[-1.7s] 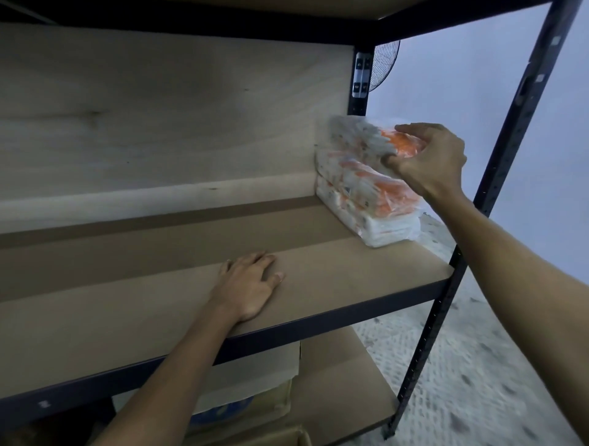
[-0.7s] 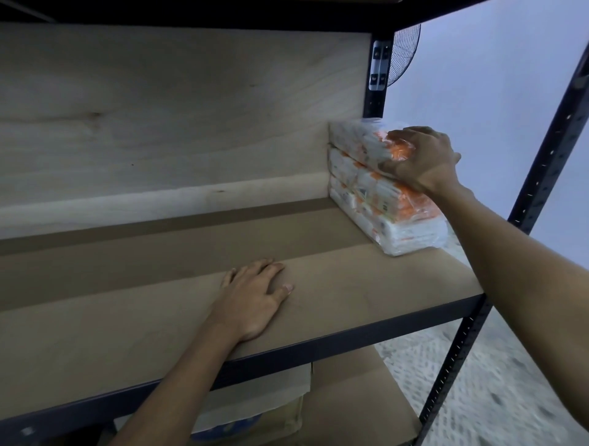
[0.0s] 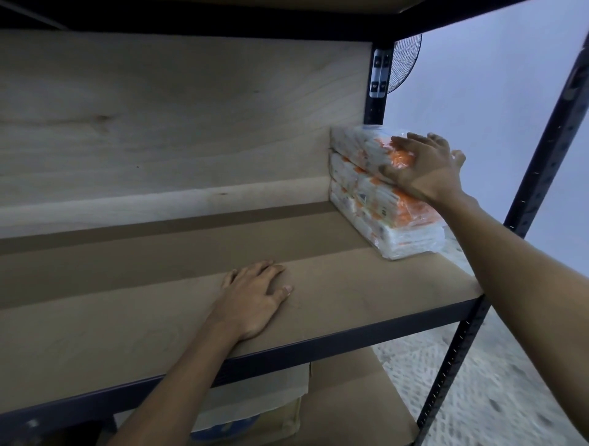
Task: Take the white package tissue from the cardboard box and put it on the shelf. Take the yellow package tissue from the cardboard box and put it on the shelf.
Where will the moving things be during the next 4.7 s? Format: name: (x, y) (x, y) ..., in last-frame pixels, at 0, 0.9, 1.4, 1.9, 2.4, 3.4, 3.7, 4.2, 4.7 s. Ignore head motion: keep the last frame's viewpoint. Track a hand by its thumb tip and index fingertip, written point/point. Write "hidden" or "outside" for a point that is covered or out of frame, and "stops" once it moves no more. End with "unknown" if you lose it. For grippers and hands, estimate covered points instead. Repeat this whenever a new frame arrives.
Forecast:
left hand: (288, 281)/(285, 261) (282, 295)/(280, 279) (186, 378)/(194, 343) outside outside outside outside outside outside
right hand: (382, 163)/(394, 140) (378, 198)/(375, 183) (271, 328)/(269, 293) outside outside outside outside outside outside

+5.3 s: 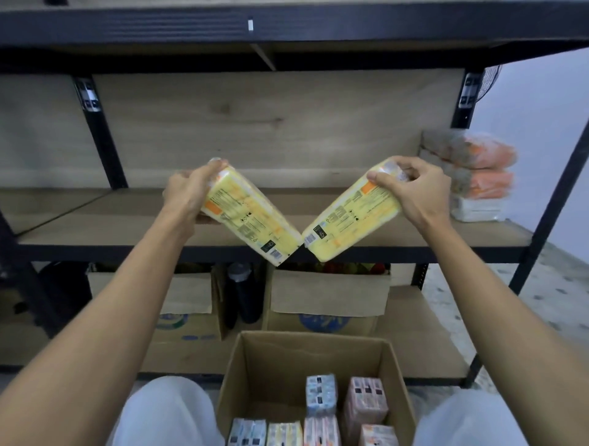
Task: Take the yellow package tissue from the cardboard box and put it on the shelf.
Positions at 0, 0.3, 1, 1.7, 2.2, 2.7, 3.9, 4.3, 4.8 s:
yellow tissue package: (251, 213) (254, 207) (262, 214) (266, 219) (266, 208) (265, 219) stops
yellow tissue package: (357, 211) (364, 200) (353, 207) (350, 212) (355, 206) (353, 209) (357, 211) stops
left hand: (225, 160)/(220, 180) (217, 159)/(225, 178) (214, 189)/(223, 189) (251, 218)/(236, 193) (250, 229)/(240, 190) (247, 231)/(243, 202) (249, 224)/(242, 202) stops
right hand: (370, 169)/(388, 161) (391, 160)/(402, 159) (378, 196)/(390, 181) (364, 200)/(384, 194) (369, 214)/(382, 192) (370, 230)/(382, 202) (374, 224)/(385, 196) (373, 230)/(389, 201) (373, 219)/(384, 190)

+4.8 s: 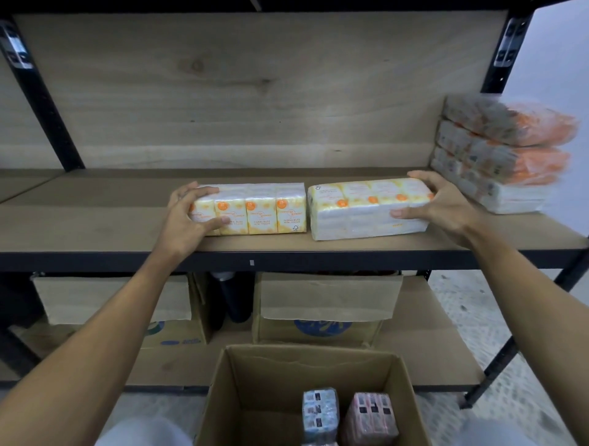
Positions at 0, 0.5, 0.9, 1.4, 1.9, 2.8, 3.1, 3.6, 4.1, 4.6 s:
yellow tissue package: (248, 209) (249, 208) (249, 209) (249, 209) (248, 209) (249, 209) (249, 209) (247, 208) (253, 206) (281, 195)
yellow tissue package: (370, 209) (371, 206) (374, 213) (386, 205) (391, 170) (371, 167) (371, 184) (364, 208) (363, 206) (379, 197)
left hand: (228, 220)/(218, 190) (229, 220)/(220, 189) (229, 218)/(220, 191) (229, 219)/(220, 191) (229, 218)/(220, 191) (228, 219)/(220, 191) (230, 219)/(221, 192) (229, 219)/(207, 180) (234, 214)/(220, 184) (264, 202)/(249, 176)
right hand: (391, 216)/(404, 176) (385, 232)/(418, 187) (395, 221)/(421, 181) (414, 209)/(435, 173) (398, 154)/(411, 108) (367, 205)/(391, 161) (397, 211)/(386, 164) (383, 220)/(375, 174) (380, 224)/(387, 186) (399, 211)/(405, 176)

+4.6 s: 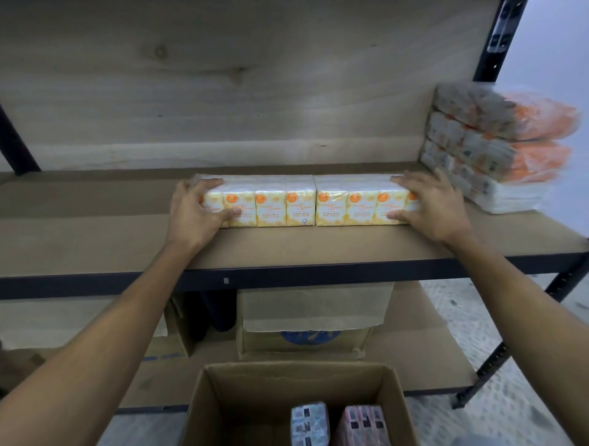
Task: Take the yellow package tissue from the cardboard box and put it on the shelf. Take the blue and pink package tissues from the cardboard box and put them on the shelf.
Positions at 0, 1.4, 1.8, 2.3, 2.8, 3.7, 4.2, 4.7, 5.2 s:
yellow tissue package: (258, 200) (315, 162) stops
yellow tissue package: (368, 200) (393, 162) (389, 157) (390, 157) stops
left hand: (239, 208)/(222, 179) (310, 169)/(311, 147) (309, 162)/(309, 142) (310, 163)/(310, 143) (310, 165)/(311, 143) (295, 192)/(287, 175) (284, 331)/(284, 303) (306, 419)/(298, 388) (329, 428)/(313, 393)
right hand: (390, 214)/(396, 175) (394, 168)/(397, 143) (390, 163)/(393, 139) (390, 164)/(392, 139) (390, 162)/(392, 138) (354, 199)/(350, 188) (328, 341)/(320, 324) (343, 434)/(341, 412) (344, 428)/(354, 400)

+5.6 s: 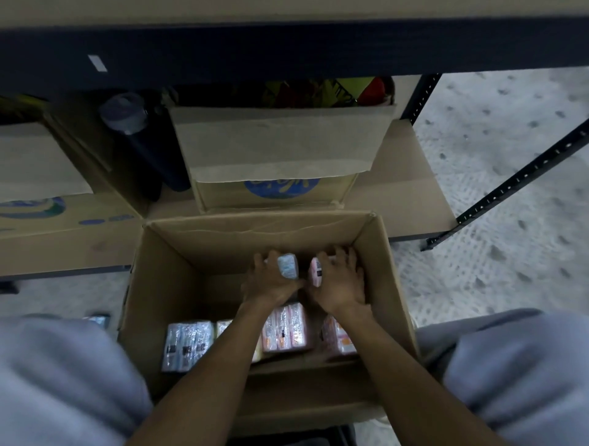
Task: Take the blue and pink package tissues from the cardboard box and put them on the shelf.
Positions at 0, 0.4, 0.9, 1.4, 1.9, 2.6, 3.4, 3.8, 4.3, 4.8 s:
blue tissue package: (284, 269) (275, 274) (250, 270) (182, 246) hidden outside outside outside outside outside
pink tissue package: (324, 274) (321, 276) (323, 266) (354, 196) outside outside outside outside outside outside
left hand: (309, 280)/(282, 259) (286, 279)/(276, 254) (265, 267)/(250, 227) (186, 223)/(172, 137) unknown
right hand: (305, 283)/(317, 258) (315, 273)/(322, 260) (321, 279)/(336, 241) (379, 219)/(401, 136) unknown

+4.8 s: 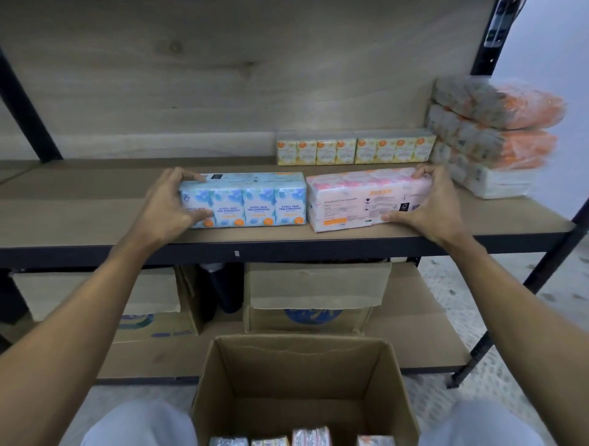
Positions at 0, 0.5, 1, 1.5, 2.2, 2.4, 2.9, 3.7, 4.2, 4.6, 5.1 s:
blue tissue package: (243, 200) (244, 202) (246, 197) (254, 144) (237, 183) (241, 191) (239, 196) (246, 196) (246, 196) (255, 192) (293, 178)
pink tissue package: (368, 199) (369, 199) (369, 199) (368, 183) (366, 197) (367, 197) (366, 198) (366, 194) (371, 193) (375, 190) (396, 176)
left hand: (211, 214)/(203, 182) (295, 207)/(305, 162) (300, 197)/(309, 164) (263, 102)/(241, 64) (195, 180)/(175, 174) (202, 198)/(184, 183) (210, 204)/(182, 165) (218, 205)/(213, 177) (259, 209)/(259, 169) (265, 199)/(267, 166) (302, 184)/(303, 154)
right hand: (381, 217)/(412, 177) (391, 198)/(392, 172) (399, 180)/(401, 168) (396, 188)/(424, 159) (389, 215)/(397, 175) (385, 209)/(394, 175) (383, 210)/(395, 171) (382, 205)/(394, 173) (354, 212)/(357, 171) (363, 203)/(361, 165) (388, 188)/(385, 155)

